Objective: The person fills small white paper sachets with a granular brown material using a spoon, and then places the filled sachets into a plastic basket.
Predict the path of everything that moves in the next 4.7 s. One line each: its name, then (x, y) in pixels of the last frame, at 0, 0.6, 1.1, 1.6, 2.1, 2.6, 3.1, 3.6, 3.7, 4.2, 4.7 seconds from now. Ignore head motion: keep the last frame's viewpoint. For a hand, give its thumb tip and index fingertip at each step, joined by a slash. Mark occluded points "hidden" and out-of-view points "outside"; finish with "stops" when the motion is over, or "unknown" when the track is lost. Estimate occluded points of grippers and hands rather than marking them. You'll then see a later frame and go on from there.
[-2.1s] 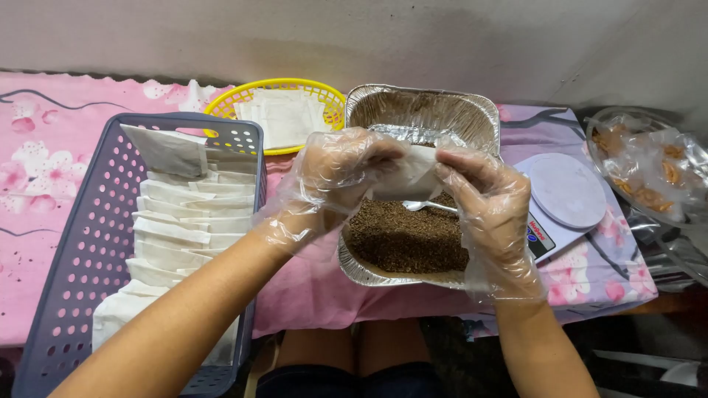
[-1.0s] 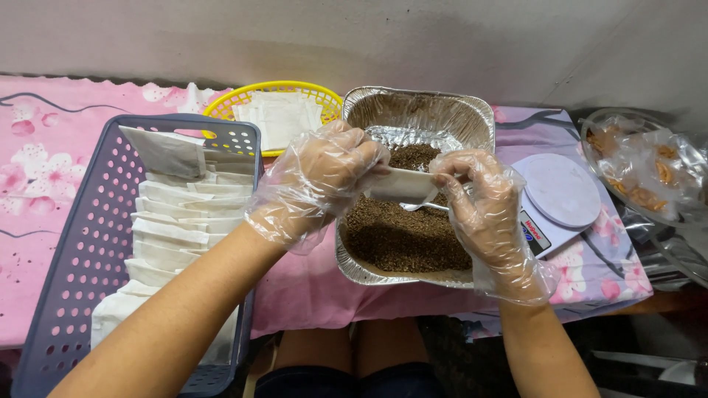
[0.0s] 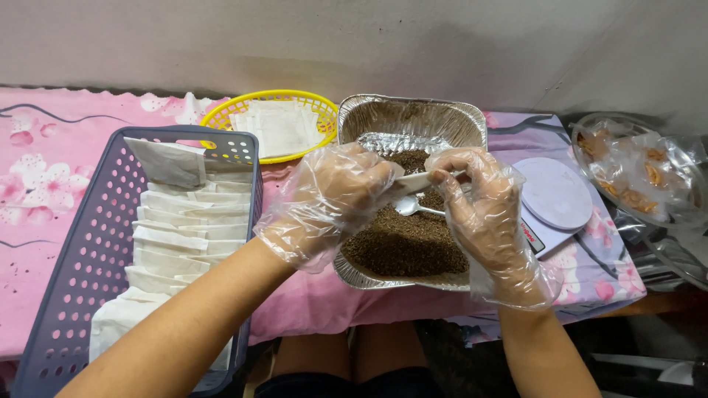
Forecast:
white paper sachet: (412, 184) (391, 211) (360, 225) (242, 191) (185, 176) (193, 177) (201, 172) (215, 174) stops
white paper sachet: hidden hidden hidden hidden hidden hidden hidden hidden hidden (279, 132) (271, 120)
left hand: (404, 194)/(395, 173) (384, 175)/(384, 170) (304, 201)/(314, 213) (202, 181)/(215, 150) (165, 166)/(166, 168) (167, 156)/(172, 166) (166, 166)/(166, 169) (209, 135)/(179, 145) (220, 130)/(194, 135) (252, 115)/(236, 116) (246, 120)/(234, 117)
right hand: (434, 159)/(430, 168) (403, 187)/(406, 171) (383, 197)/(402, 203) (285, 173)/(292, 168) (223, 169)/(228, 168) (233, 175)/(247, 167) (235, 152)/(241, 142) (248, 119)/(253, 114) (267, 106)/(270, 106) (290, 139)/(292, 119) (288, 112)/(285, 99)

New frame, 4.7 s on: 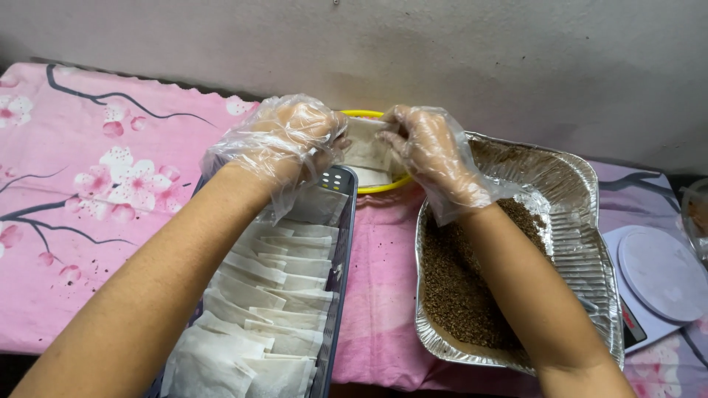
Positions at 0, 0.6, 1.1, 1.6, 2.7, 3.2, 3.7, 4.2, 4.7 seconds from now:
white paper sachet: (366, 144) (460, 165) (510, 253) (506, 259) (494, 269) (498, 275) stops
left hand: (343, 143)/(330, 137) (434, 165)/(425, 132) (494, 236)/(494, 216) (489, 247)/(480, 242) (505, 254)/(497, 259) (519, 267)/(508, 273) (520, 284)/(505, 276) (522, 291)/(504, 272) (507, 286)/(499, 277)
right hand: (383, 137)/(383, 122) (483, 183)/(477, 181) (529, 236)/(516, 228) (517, 242)/(499, 234) (510, 274)/(499, 262) (513, 283)/(505, 266) (519, 285)/(503, 271) (516, 288)/(499, 272) (515, 292)/(502, 279)

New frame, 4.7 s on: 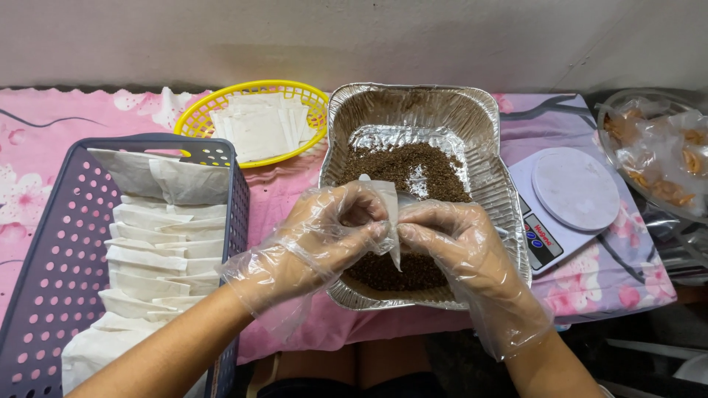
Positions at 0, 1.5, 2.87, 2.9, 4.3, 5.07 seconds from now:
left hand: (386, 224)/(385, 218) (385, 227)/(386, 216) (386, 232)/(385, 213) (386, 233)/(385, 213) (392, 243)/(390, 219) (392, 245)/(389, 223)
right hand: (404, 230)/(393, 220) (410, 235)/(396, 223) (398, 244)/(388, 218) (397, 243)/(387, 218) (398, 220)/(388, 219) (393, 217)/(381, 222)

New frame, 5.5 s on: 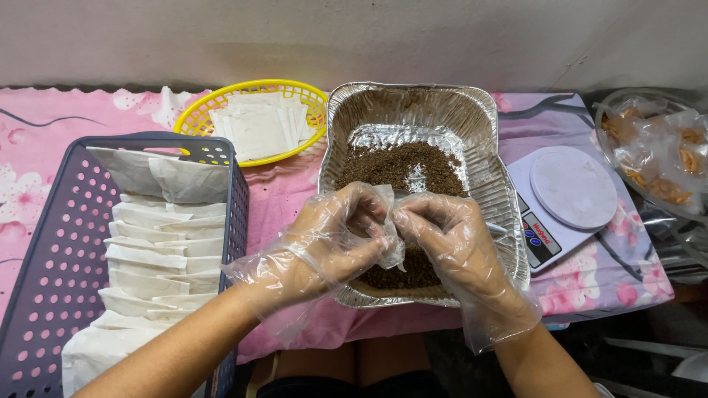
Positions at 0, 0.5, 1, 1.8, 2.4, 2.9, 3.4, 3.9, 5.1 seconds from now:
white paper sachet: (391, 229) (390, 232) (386, 234) (397, 236) (392, 240) (393, 242) (392, 242) (388, 240) (385, 253)
left hand: (390, 242)/(386, 220) (387, 220)/(382, 216) (385, 216)/(380, 222) (386, 227)/(382, 227) (386, 227)/(383, 222) (388, 230)/(386, 222) (391, 232)/(390, 220) (391, 234)/(391, 218) (380, 227)/(380, 221)
right hand: (395, 213)/(386, 217) (393, 221)/(386, 227) (404, 219)/(392, 224) (394, 218)/(386, 216) (403, 220)/(391, 215) (398, 219)/(390, 213) (411, 222)/(404, 218) (409, 223)/(401, 223) (395, 234)/(380, 221)

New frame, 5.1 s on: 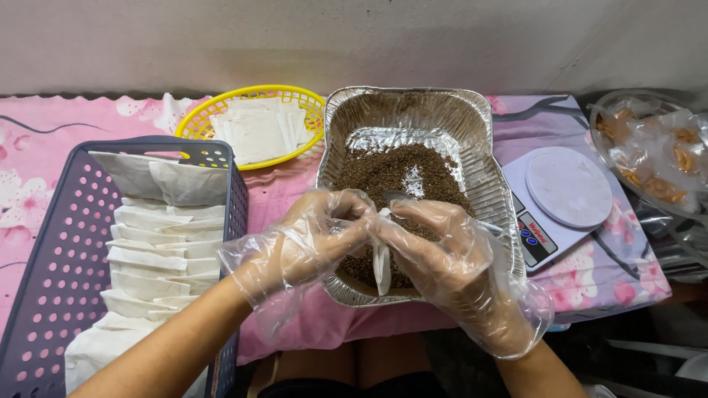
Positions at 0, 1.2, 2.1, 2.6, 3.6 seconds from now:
white paper sachet: (382, 254) (378, 285) (371, 244) (379, 217) (380, 230)
left hand: (377, 228)/(377, 223) (369, 241)/(375, 247) (356, 182)/(366, 230) (332, 225)/(342, 222) (355, 211)/(354, 181)
right hand: (391, 235)/(375, 221) (388, 259)/(386, 253) (388, 233)/(385, 229) (387, 224)/(391, 235) (383, 231)/(364, 241)

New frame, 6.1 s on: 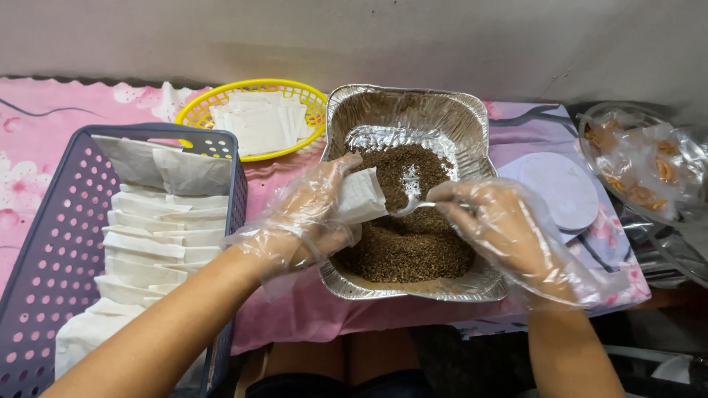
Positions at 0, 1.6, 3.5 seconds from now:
white paper sachet: (358, 197) (360, 188) (357, 179)
left hand: (350, 235)/(358, 161) (351, 231)/(361, 163) (362, 209)/(373, 155)
right hand: (445, 200)/(430, 197) (443, 196)/(438, 193) (420, 204)/(421, 204)

